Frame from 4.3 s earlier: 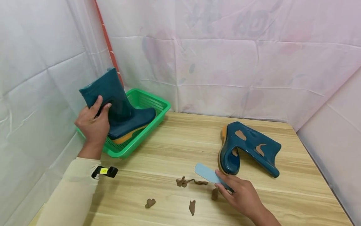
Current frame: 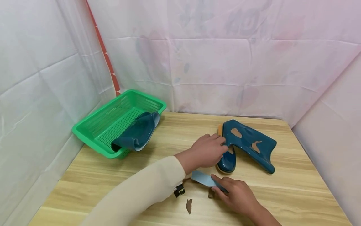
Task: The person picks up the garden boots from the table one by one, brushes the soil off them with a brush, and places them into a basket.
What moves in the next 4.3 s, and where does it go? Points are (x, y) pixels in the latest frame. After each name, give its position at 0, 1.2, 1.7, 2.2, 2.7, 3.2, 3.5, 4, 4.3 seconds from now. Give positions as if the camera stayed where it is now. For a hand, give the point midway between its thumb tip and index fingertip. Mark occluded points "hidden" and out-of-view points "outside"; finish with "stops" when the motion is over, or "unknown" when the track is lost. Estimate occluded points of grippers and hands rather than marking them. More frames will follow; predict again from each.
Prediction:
muddy teal rubber boot: (243, 143) (240, 143) (234, 146) (225, 147) (228, 149) (229, 143) (224, 137) (217, 131) (210, 127)
left hand: (228, 155) (227, 154) (215, 149) (208, 148) (221, 158) (229, 154) (231, 146) (228, 135) (218, 121)

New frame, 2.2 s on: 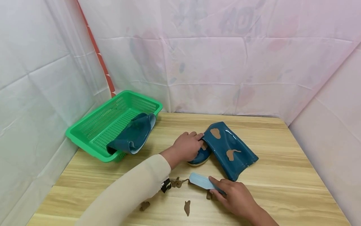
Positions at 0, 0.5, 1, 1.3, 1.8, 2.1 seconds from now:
muddy teal rubber boot: (222, 147) (226, 149) (227, 143) (221, 137) (214, 131) (207, 127)
left hand: (205, 148) (219, 158) (227, 154) (229, 146) (225, 135) (215, 122)

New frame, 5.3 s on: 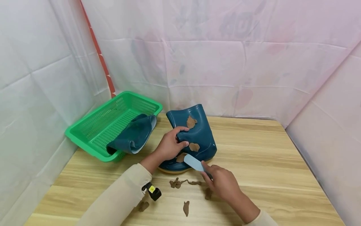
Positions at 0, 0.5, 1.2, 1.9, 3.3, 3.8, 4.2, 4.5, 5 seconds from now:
light blue brush: (199, 166) (199, 167) (198, 170) (197, 170) (191, 168) (193, 167) (191, 167) (197, 170) (189, 166)
right hand: (205, 170) (206, 172) (205, 173) (203, 174) (198, 172) (199, 171) (197, 170) (204, 173) (196, 169)

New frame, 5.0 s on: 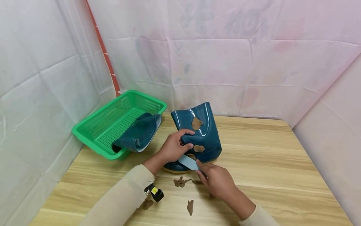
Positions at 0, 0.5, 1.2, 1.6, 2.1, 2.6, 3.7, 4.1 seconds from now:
light blue brush: (193, 165) (203, 168) (202, 165) (209, 167) (217, 166) (214, 167) (226, 165) (224, 165)
right hand: (200, 169) (210, 172) (209, 170) (218, 172) (224, 171) (221, 171) (234, 170) (232, 170)

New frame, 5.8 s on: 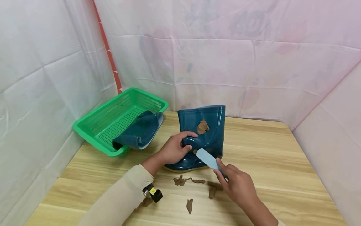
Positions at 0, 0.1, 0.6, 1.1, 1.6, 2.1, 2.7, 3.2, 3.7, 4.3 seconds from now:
light blue brush: (212, 163) (209, 162) (215, 163) (209, 162) (212, 162) (215, 163) (207, 164) (224, 163) (226, 160) (227, 161)
left hand: (198, 142) (198, 142) (198, 142) (198, 142) (198, 142) (199, 142) (199, 142) (199, 142) (200, 143) (203, 135)
right hand: (218, 166) (216, 165) (221, 167) (216, 166) (221, 167) (223, 167) (215, 168) (233, 167) (236, 166) (236, 167)

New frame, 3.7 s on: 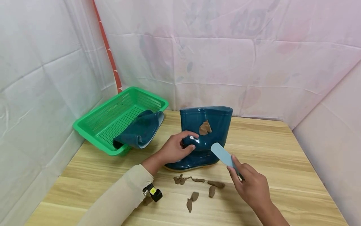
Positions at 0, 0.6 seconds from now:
left hand: (200, 142) (203, 134)

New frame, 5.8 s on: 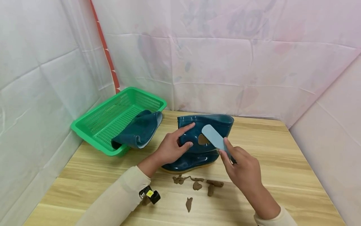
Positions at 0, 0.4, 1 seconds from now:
light blue brush: (217, 141) (213, 149) (213, 147)

